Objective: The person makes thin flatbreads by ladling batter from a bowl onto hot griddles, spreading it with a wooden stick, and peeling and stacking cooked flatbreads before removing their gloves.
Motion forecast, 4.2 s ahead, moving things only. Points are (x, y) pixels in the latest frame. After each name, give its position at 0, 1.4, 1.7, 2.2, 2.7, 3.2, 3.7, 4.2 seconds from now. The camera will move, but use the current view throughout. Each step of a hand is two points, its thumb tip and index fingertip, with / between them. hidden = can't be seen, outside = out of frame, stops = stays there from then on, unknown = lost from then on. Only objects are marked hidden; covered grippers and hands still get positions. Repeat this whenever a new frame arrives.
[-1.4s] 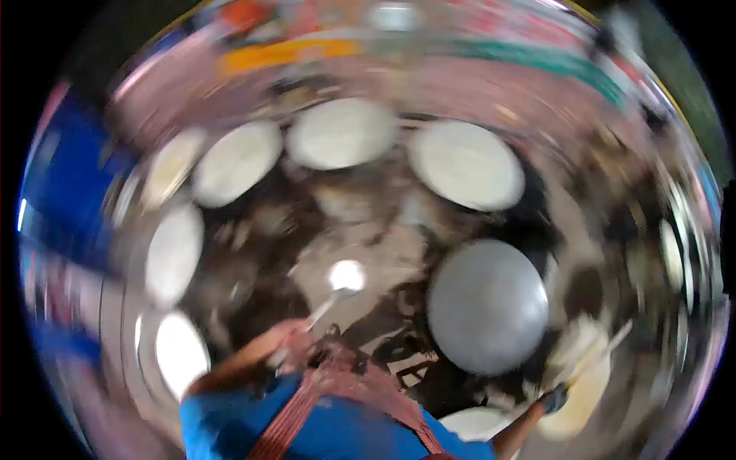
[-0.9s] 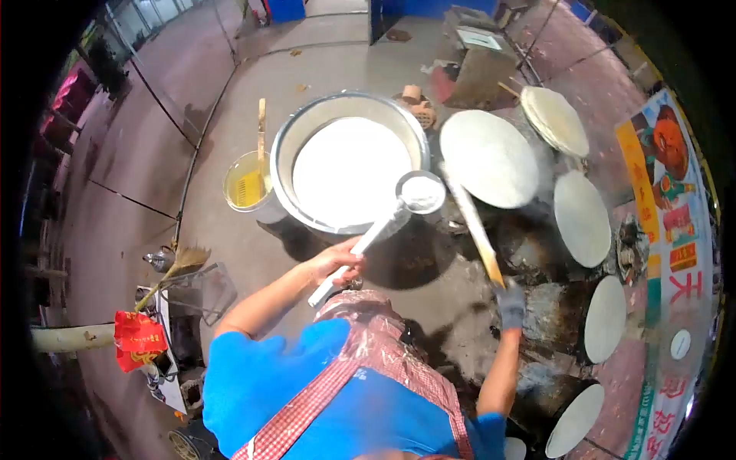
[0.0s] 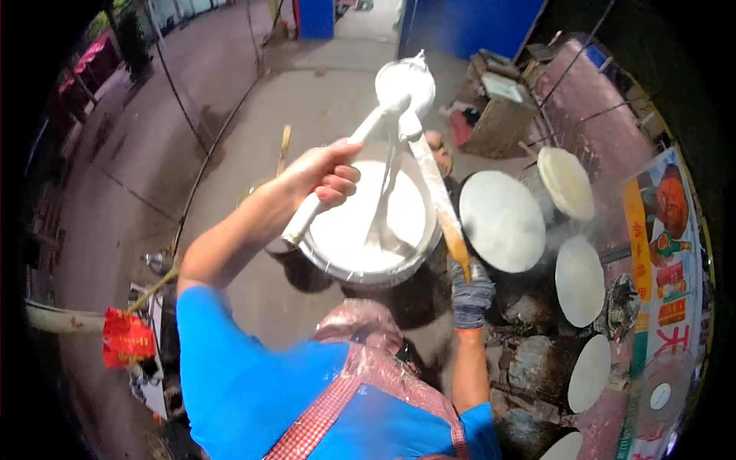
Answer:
metal ladle with white handle: (368, 129) outside outside outside outside outside (514, 441) (509, 438)
flat wooden spreading stick: (437, 195) outside outside outside outside outside outside outside
left hand: (356, 142)/(359, 150) outside outside outside (512, 454)/outside (506, 458)/outside (498, 432)/(512, 433) (492, 435)/(505, 429)
right hand: (458, 265)/(470, 260) outside outside outside outside outside outside outside

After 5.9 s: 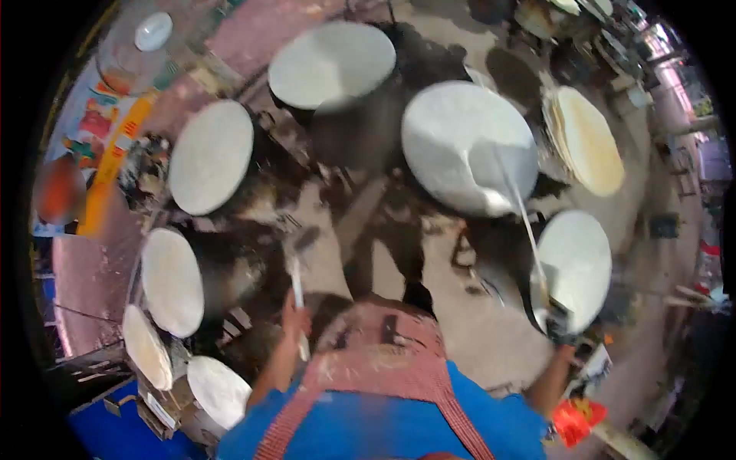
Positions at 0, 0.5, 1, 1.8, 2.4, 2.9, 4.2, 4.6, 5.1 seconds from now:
metal ladle with white handle: (297, 279) (279, 294) (293, 290) (360, 271) (327, 273) (318, 253) (285, 232) (267, 336) (256, 346)
flat wooden spreading stick: (526, 224) (483, 227) (450, 220) (505, 222) (546, 183) (517, 174) (395, 154) (251, 189) (224, 200)
left hand: (305, 310)/(292, 289) (283, 333)/(275, 308) (284, 324)/(290, 339) (350, 302)/(345, 313) (323, 302)/(318, 311) (309, 273)/(307, 289) (287, 244)/(297, 240) (273, 342)/(276, 338) (266, 362)/(270, 353)
right hand: (551, 296)/(548, 292) (467, 277)/(470, 272) (460, 258)/(465, 252) (505, 266)/(503, 264) (528, 229)/(523, 223) (524, 208)/(524, 203) (432, 226)/(435, 213) (307, 205)/(308, 197) (271, 204)/(271, 194)

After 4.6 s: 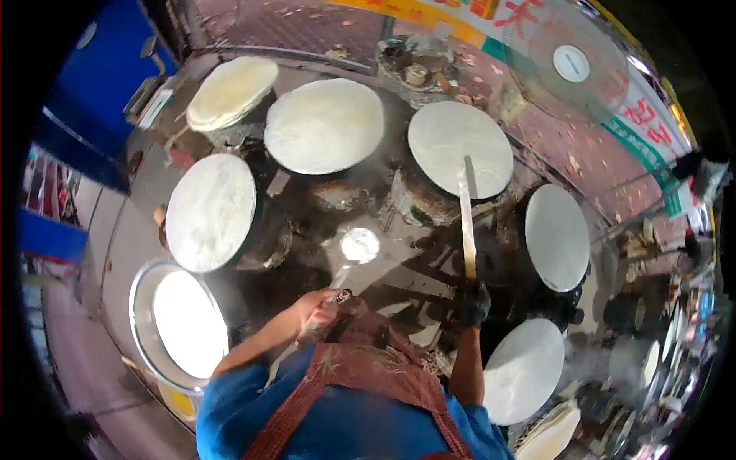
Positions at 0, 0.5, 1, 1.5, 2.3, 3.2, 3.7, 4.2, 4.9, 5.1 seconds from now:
metal ladle with white handle: (338, 282) (315, 268) (349, 273) (420, 281) (458, 244) (461, 260) (467, 243) (465, 262) (489, 336) (462, 331)
flat wooden spreading stick: (467, 225) (452, 199) (507, 272) (546, 335) (527, 339) (516, 228) (548, 178) (666, 301) outside outside
thin round flatbread: (557, 237) (557, 237) (557, 237) (557, 237) (557, 237) (557, 237) (557, 237) (616, 282) (542, 441) (543, 440)
left hand: (334, 290)/(341, 293) (302, 282)/(314, 284) (342, 289)/(354, 289) (417, 292)/(425, 296) (462, 244)/(470, 252) (467, 262)/(468, 269) (478, 241)/(477, 247) (474, 265)/(473, 270) (498, 353)/(502, 361) (471, 346)/(477, 354)
right hand: (468, 286)/(472, 282) (462, 252)/(469, 248) (471, 325)/(469, 317) (537, 387)/(536, 388) (510, 373)/(506, 379) (529, 281)/(533, 283) (573, 230)/(570, 231) (640, 312)/(636, 316) outside outside

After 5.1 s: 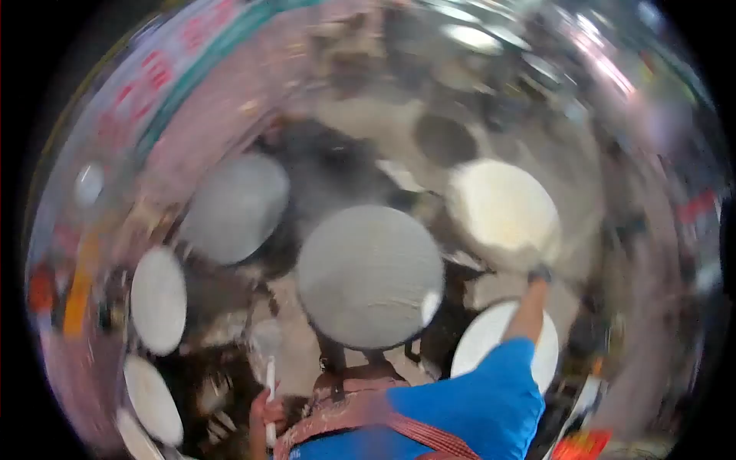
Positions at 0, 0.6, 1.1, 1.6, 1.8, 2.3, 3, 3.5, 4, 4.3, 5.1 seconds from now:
metal ladle with white handle: (270, 374) outside outside outside outside outside outside outside outside outside hidden
flat wooden spreading stick: (519, 287) (235, 392) outside outside outside outside outside outside outside outside hidden
left hand: (264, 388)/(276, 383) outside outside outside outside outside outside unknown
right hand: (532, 266)/(538, 262) (293, 411)/(287, 402) outside outside outside outside outside outside unknown

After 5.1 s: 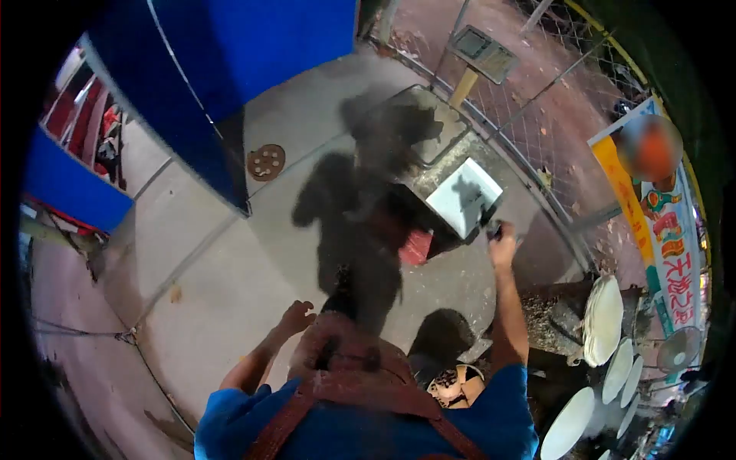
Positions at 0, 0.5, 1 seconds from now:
left hand: (314, 317)/(311, 308) (315, 248)/(311, 244) (335, 232)/(332, 227)
right hand: (497, 234)/(501, 223) (444, 169)/(446, 168) (406, 189)/(411, 186)

